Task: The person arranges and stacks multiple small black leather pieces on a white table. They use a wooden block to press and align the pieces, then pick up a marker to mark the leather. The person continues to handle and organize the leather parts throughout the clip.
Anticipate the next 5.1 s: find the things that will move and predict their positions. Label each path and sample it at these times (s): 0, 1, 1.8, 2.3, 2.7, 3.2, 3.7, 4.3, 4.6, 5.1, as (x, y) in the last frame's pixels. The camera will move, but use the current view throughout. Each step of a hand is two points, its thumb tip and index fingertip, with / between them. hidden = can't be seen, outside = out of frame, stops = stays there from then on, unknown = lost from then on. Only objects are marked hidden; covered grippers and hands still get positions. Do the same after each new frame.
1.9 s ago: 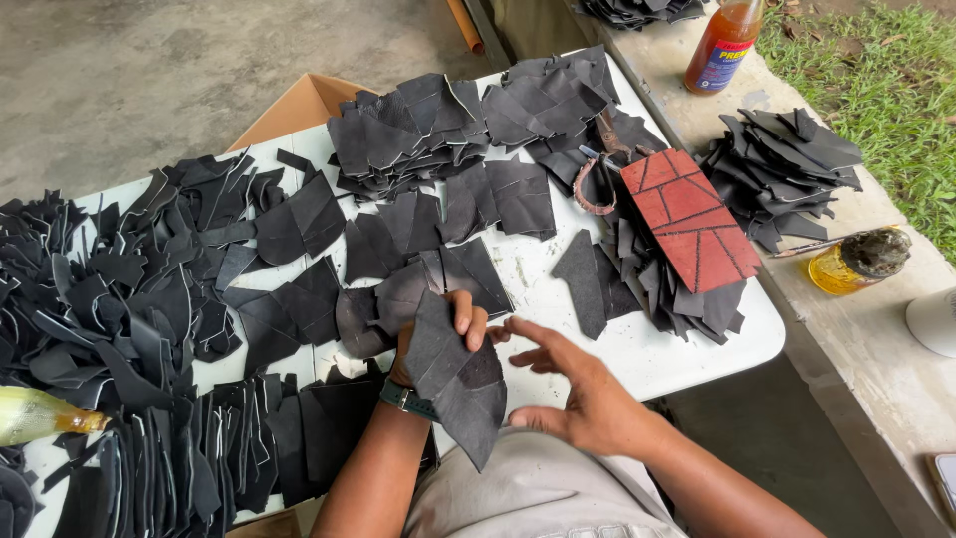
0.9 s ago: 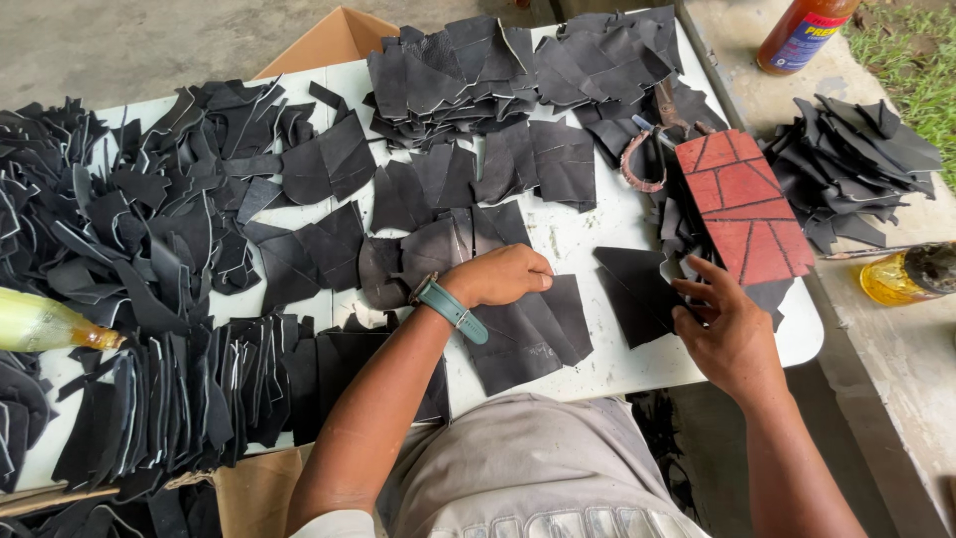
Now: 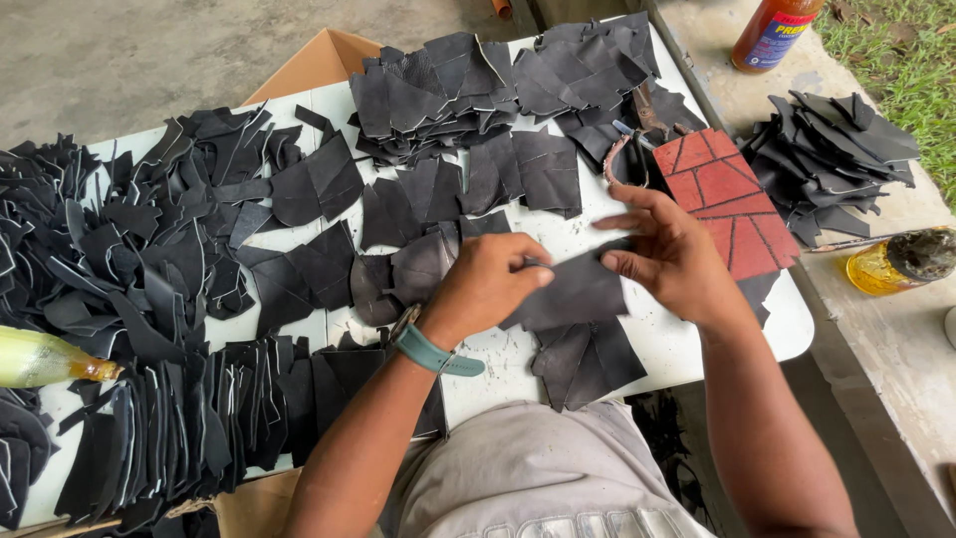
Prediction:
black leather patchwork panel: (587, 360) (587, 360) (587, 360) (587, 360) (587, 360) (618, 318) (582, 312) (578, 345) (568, 330) (554, 336)
small pointed black leather piece: (574, 293) (488, 299) (479, 289) (617, 275) (752, 241) (758, 236) (765, 236) (748, 243) (749, 239) (697, 262)
left hand: (547, 274)/(544, 255) (468, 315)/(460, 284) (457, 310)/(459, 287) (544, 314)/(547, 298) (541, 360)/(517, 329) (544, 351)/(529, 343) (518, 311)/(517, 298) (599, 279)/(622, 264) (541, 401)/(538, 322) (497, 399)/(481, 311)
right hand: (607, 260)/(615, 190) (620, 390)/(629, 268) (632, 285)/(619, 220) (639, 278)/(670, 207) (782, 245)/(827, 200) (790, 240)/(837, 200) (796, 242)/(844, 209) (779, 253)/(822, 222) (780, 249)/(822, 217) (727, 261)/(756, 226)

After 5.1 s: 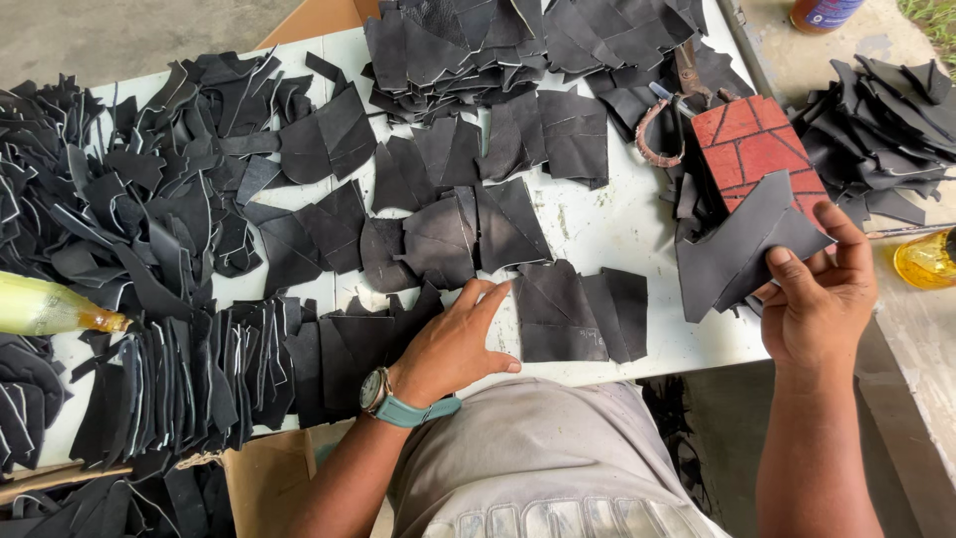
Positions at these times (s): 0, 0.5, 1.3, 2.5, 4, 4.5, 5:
black leather patchwork panel: (580, 314) (580, 314) (580, 292) (541, 314) (527, 323) (497, 265) (381, 216)
small pointed black leather piece: (745, 247) (748, 253) (769, 248) (697, 264) (605, 268) stops
red patterned block with yellow back: (757, 166) (757, 166) (757, 166) (757, 166) (770, 183) (708, 220) (600, 274)
left hand: (516, 371)/(507, 281) (518, 367)/(521, 303) (615, 324)/(661, 314) (495, 314)/(492, 270) (476, 309)/(477, 290) (434, 269)/(431, 253) (313, 249)/(300, 234)
right hand: (778, 249)/(817, 212) (771, 250)/(794, 217) (780, 241)/(795, 215) (718, 263)/(721, 244) (775, 235)/(835, 198) (717, 255)/(718, 219) (578, 319)/(597, 285)

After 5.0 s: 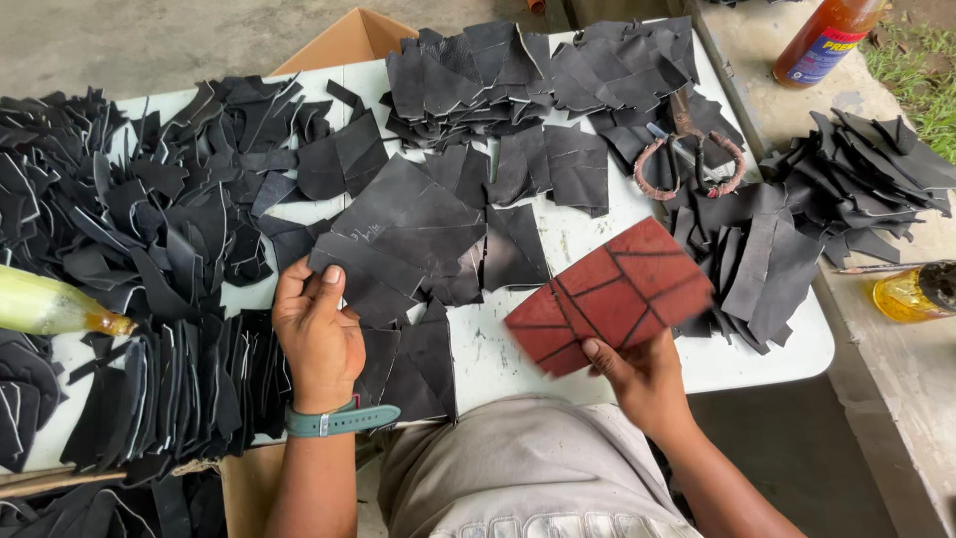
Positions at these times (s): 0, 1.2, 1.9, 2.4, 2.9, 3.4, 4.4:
black leather patchwork panel: (399, 239) (483, 292) (564, 334) (530, 327) (529, 327) (524, 333) (540, 334)
red patterned block with yellow back: (609, 297) (549, 338) (578, 299) stops
left hand: (334, 270)/(323, 254) (417, 297)/(405, 280) (450, 315)/(447, 315) (457, 324)/(459, 312) (460, 327)/(461, 309) (464, 328)/(458, 307) (525, 352)/(543, 321)
right hand: (588, 341)/(605, 308) (541, 398)/(535, 337) (600, 339)/(617, 276) (564, 329)/(568, 261) (561, 327)/(564, 262) (558, 328)/(566, 271) (583, 325)/(589, 273)

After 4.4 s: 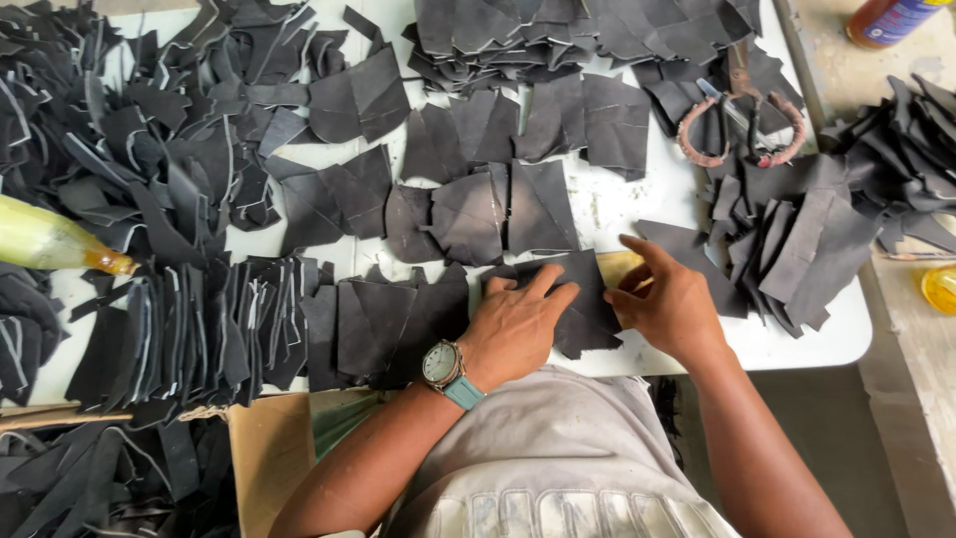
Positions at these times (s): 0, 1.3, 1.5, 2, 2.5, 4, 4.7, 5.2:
black leather patchwork panel: (565, 303) (545, 293) (544, 296) (545, 297) (546, 298) (550, 297) (548, 296) (553, 290)
small pointed black leather piece: (690, 260) (664, 266) (659, 267) (653, 269) (656, 275) (653, 278) stops
left hand: (546, 322)/(569, 290) (604, 336)/(601, 285) (603, 337)/(599, 286) (604, 338)/(600, 286) (606, 339)/(600, 286) (610, 340)/(604, 286) (609, 338)/(624, 292) (610, 334)/(622, 300)
right hand: (612, 298)/(624, 243) (673, 253)/(675, 227) (665, 255)/(669, 228) (659, 258)/(662, 228) (663, 262)/(660, 231) (656, 265)/(657, 236) (657, 265)/(661, 233) (697, 294)/(701, 263)

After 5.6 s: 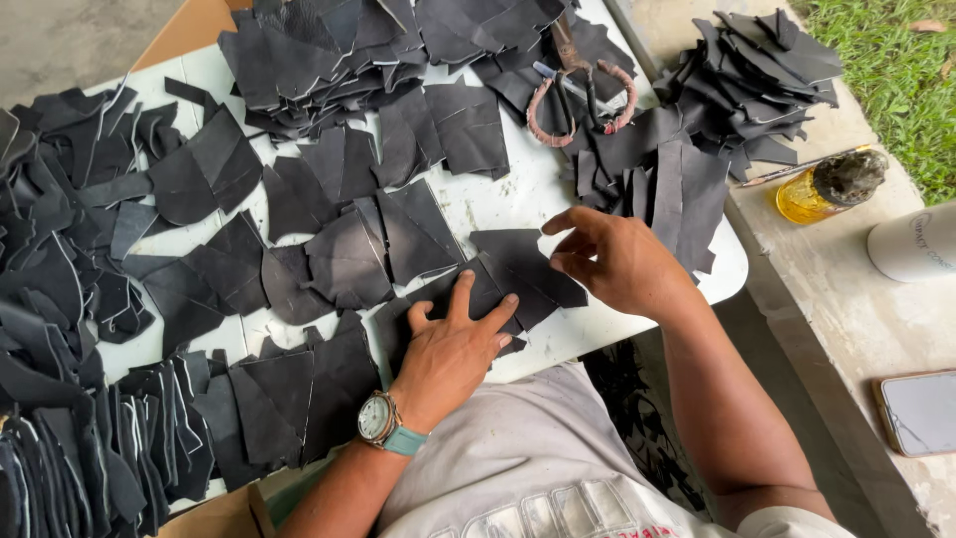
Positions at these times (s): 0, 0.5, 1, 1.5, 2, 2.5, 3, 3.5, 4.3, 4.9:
left hand: (509, 339)/(515, 298) (509, 340)/(515, 297) (510, 341)/(515, 301) (508, 345)/(514, 304) (492, 342)/(503, 305) (494, 344)/(496, 305) (506, 357)/(483, 319) (389, 322)/(373, 284) (426, 357)/(399, 327) (422, 375)/(410, 315)
right hand: (559, 262)/(553, 229) (561, 275)/(563, 230) (534, 291)/(526, 241) (580, 286)/(576, 249) (590, 218)/(576, 248) (575, 215)/(567, 234) (588, 206)/(568, 222) (584, 236)/(582, 228) (584, 293)/(594, 254) (520, 335)/(511, 294)

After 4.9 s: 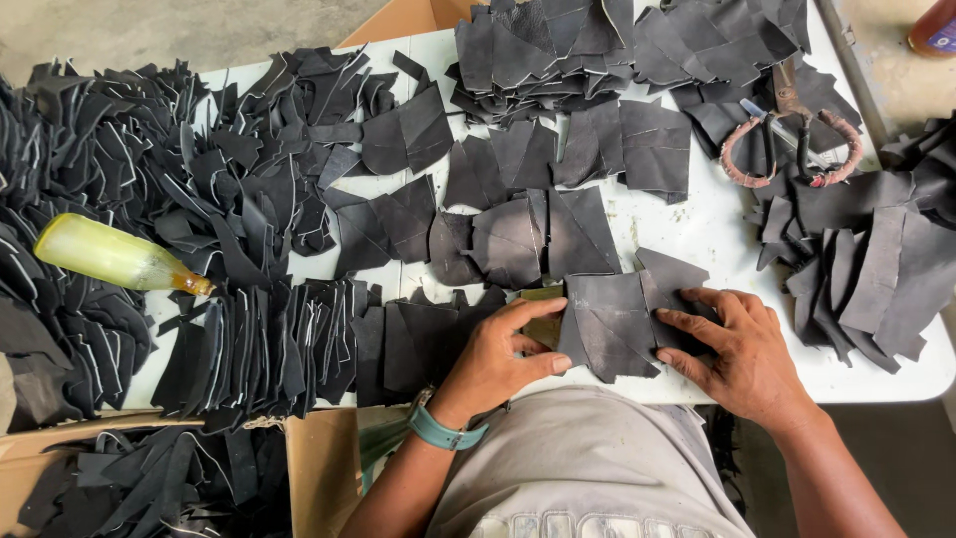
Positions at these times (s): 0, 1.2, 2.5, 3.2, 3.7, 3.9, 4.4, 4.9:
black leather patchwork panel: (609, 324) (583, 303) (589, 314) (582, 321) (577, 321) (576, 321) (573, 323) (596, 318)
small pointed black leather piece: (675, 296) (658, 288) (663, 297) (731, 332) (733, 326) (734, 327) (733, 327) (749, 333)
left hand: (564, 363)/(563, 305) (651, 359)/(658, 324) (603, 353)/(616, 306) (522, 312)/(520, 274) (528, 308)/(507, 289) (534, 316)/(510, 274) (534, 320)/(512, 282) (539, 295)/(527, 285)
right hand: (660, 356)/(661, 314) (706, 318)/(708, 303) (667, 294)/(689, 250) (728, 317)/(749, 274) (722, 309)/(739, 270) (719, 307)/(736, 270) (736, 294)/(737, 268) (749, 304)/(753, 271)

